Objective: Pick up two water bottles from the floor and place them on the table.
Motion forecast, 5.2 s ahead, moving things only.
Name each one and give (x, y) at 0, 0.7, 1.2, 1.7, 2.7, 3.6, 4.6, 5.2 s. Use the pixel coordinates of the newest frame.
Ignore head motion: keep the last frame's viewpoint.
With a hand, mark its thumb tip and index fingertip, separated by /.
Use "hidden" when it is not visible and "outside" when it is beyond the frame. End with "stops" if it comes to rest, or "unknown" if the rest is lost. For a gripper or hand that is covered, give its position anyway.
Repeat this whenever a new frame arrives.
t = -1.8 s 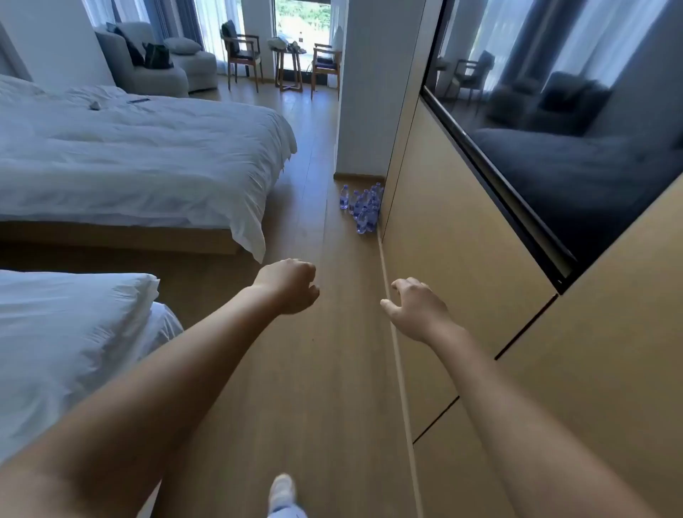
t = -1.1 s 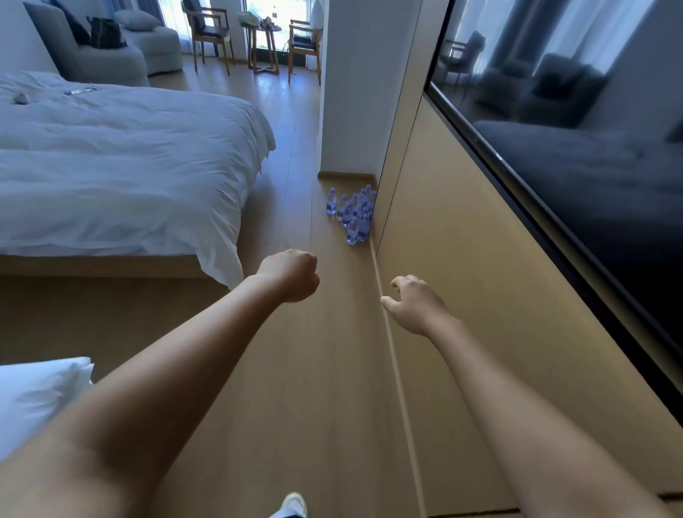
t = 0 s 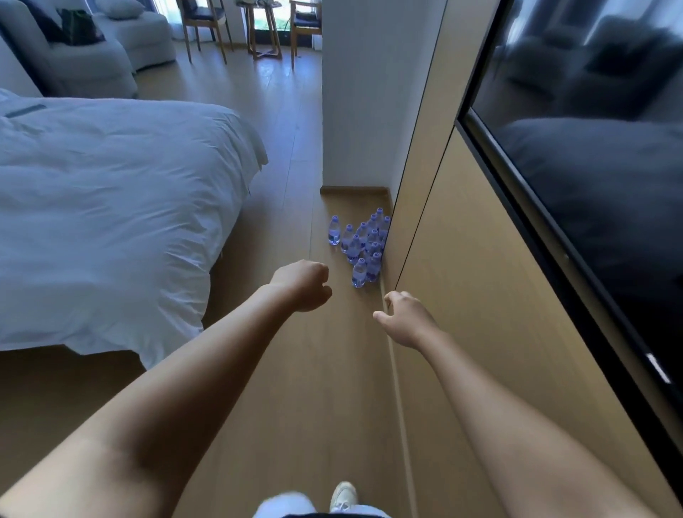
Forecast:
left hand: (325, 282)/(322, 276) (325, 192)/(321, 193) (321, 163)/(318, 166) (339, 159)/(337, 163) (339, 141)/(338, 145) (339, 202)/(337, 202) (334, 233)/(339, 225) (337, 221)/(336, 217)
right hand: (375, 309)/(386, 297) (360, 214)/(367, 213) (361, 183)/(367, 184) (371, 172)/(376, 177) (364, 160)/(370, 168) (347, 207)/(352, 212) (344, 240)/(350, 232) (343, 226)/(353, 225)

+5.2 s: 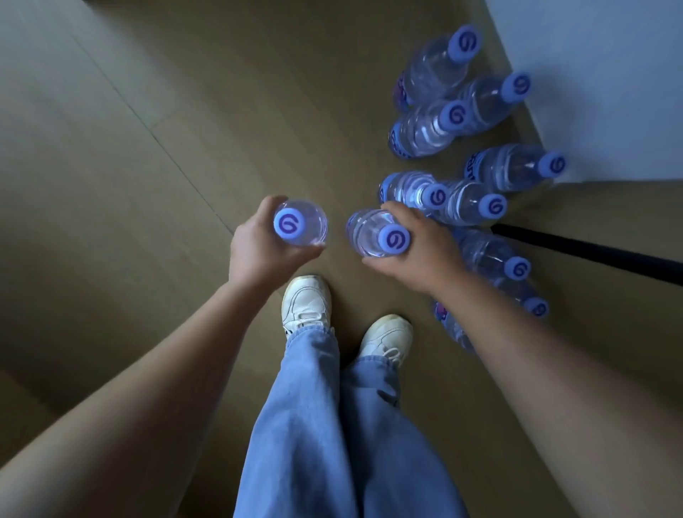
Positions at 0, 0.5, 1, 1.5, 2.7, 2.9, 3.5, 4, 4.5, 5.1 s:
clear water bottle with blue cap: (300, 223) outside hidden hidden hidden hidden hidden hidden hidden hidden

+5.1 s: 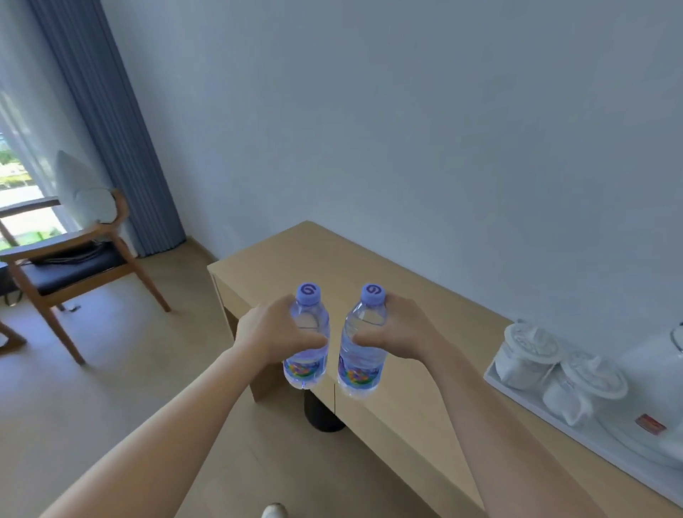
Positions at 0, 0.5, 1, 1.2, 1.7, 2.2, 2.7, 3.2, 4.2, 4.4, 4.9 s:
clear water bottle with blue cap: (306, 337) (311, 253) (332, 255) (335, 257) (334, 258) (329, 253) (322, 257) (318, 255) (293, 205) (287, 197) (299, 197)
clear water bottle with blue cap: (364, 341) (348, 266) (363, 265) (363, 264) (370, 265) stops
left hand: (320, 336)/(302, 319) (318, 255)/(314, 247) (340, 258)/(334, 248) (344, 258)/(338, 246) (340, 265)/(334, 240) (329, 262)/(331, 247) (318, 284)/(320, 255) (318, 273)/(324, 253) (282, 246)/(287, 238) (277, 236)/(284, 232) (288, 230)/(300, 227)
right hand: (359, 328)/(369, 323) (342, 257)/(354, 257) (356, 262)/(365, 254) (357, 262)/(366, 252) (348, 278)/(367, 286) (317, 234)/(340, 241) (316, 245)/(321, 239) (307, 252)/(315, 238) (290, 203)/(297, 194) (286, 196)/(292, 186) (296, 194)/(307, 187)

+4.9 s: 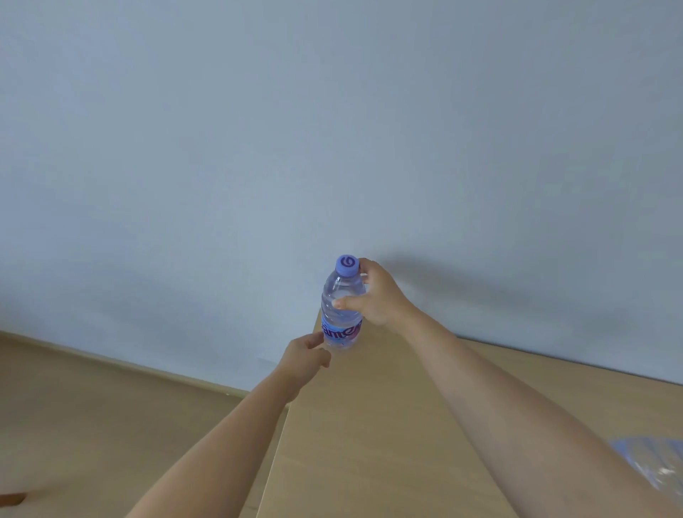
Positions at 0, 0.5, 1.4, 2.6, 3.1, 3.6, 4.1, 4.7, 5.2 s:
clear water bottle with blue cap: (343, 303) (345, 292) (341, 283) stops
clear water bottle with blue cap: (651, 467) (651, 467) (651, 467) (650, 475) (610, 462) (486, 404) (392, 386) (328, 338) (332, 331)
left hand: (322, 364)/(326, 335) (327, 346)/(336, 317) (346, 356)/(340, 334) (590, 509)/(582, 454) outside/(551, 454) (503, 494)/(459, 438) (409, 454)/(369, 403) (340, 391)/(318, 359) (337, 378)/(325, 353)
right hand: (332, 299)/(339, 269) (337, 287)/(343, 269) (356, 302)/(375, 273) (635, 476)/(656, 441) (611, 468)/(613, 406) (502, 441)/(486, 370) (384, 410)/(397, 360) (309, 346)/(333, 311) (310, 338)/(331, 312)

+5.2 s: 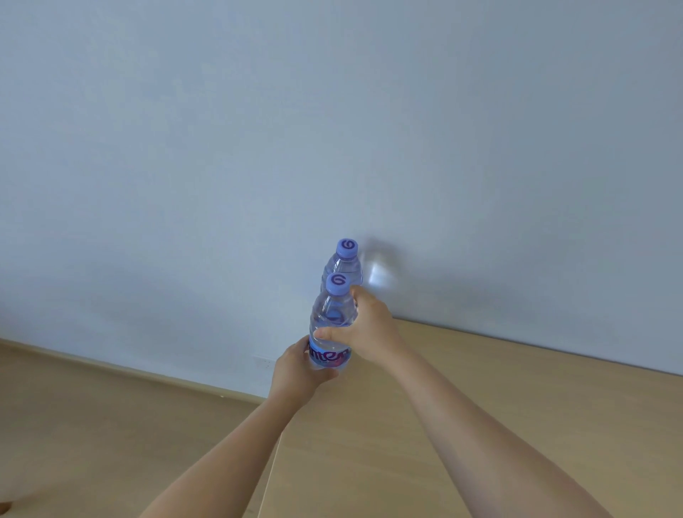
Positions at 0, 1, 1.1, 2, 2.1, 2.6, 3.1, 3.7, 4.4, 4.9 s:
left hand: (338, 370)/(326, 347) (325, 380)/(307, 354) (324, 385)/(309, 361) outside outside outside outside unknown
right hand: (313, 330)/(333, 305) (351, 340)/(366, 309) (375, 350)/(382, 323) outside outside unknown

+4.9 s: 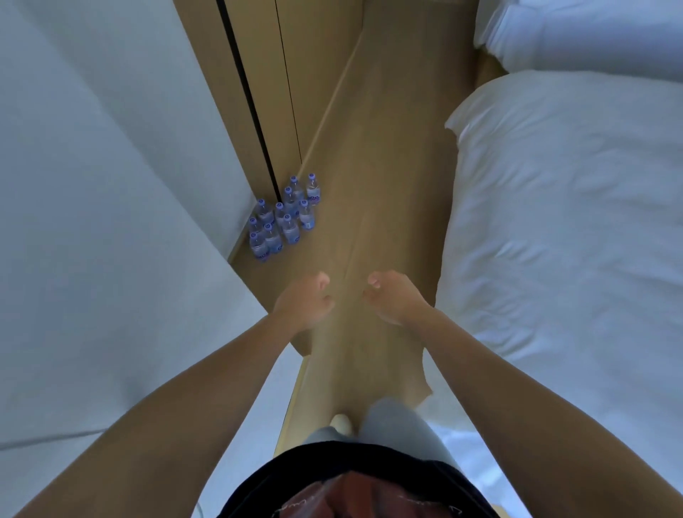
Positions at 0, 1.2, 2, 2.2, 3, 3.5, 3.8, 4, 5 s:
clear water bottle with blue cap: (289, 230) (289, 230) (289, 230) (289, 230) (291, 229) (292, 225) (288, 216) (280, 208) (334, 218)
clear water bottle with blue cap: (306, 215) (306, 215) (306, 215) (306, 215) (306, 214) (306, 212) (301, 201) (293, 188) (305, 181)
left hand: (327, 294)/(325, 283) (291, 159)/(281, 164) (290, 195)/(277, 201) (297, 210)/(283, 214) (301, 228)/(284, 229) (300, 224)/(289, 225) (297, 209)/(286, 217) (288, 201)/(278, 211) (336, 200)/(342, 231)
right hand: (369, 286)/(368, 279) (328, 144)/(328, 147) (319, 178)/(317, 178) (314, 192)/(313, 189) (313, 220)/(303, 209) (310, 218)/(303, 211) (306, 207)/(297, 200) (299, 195)/(289, 189) (319, 179)/(294, 191)

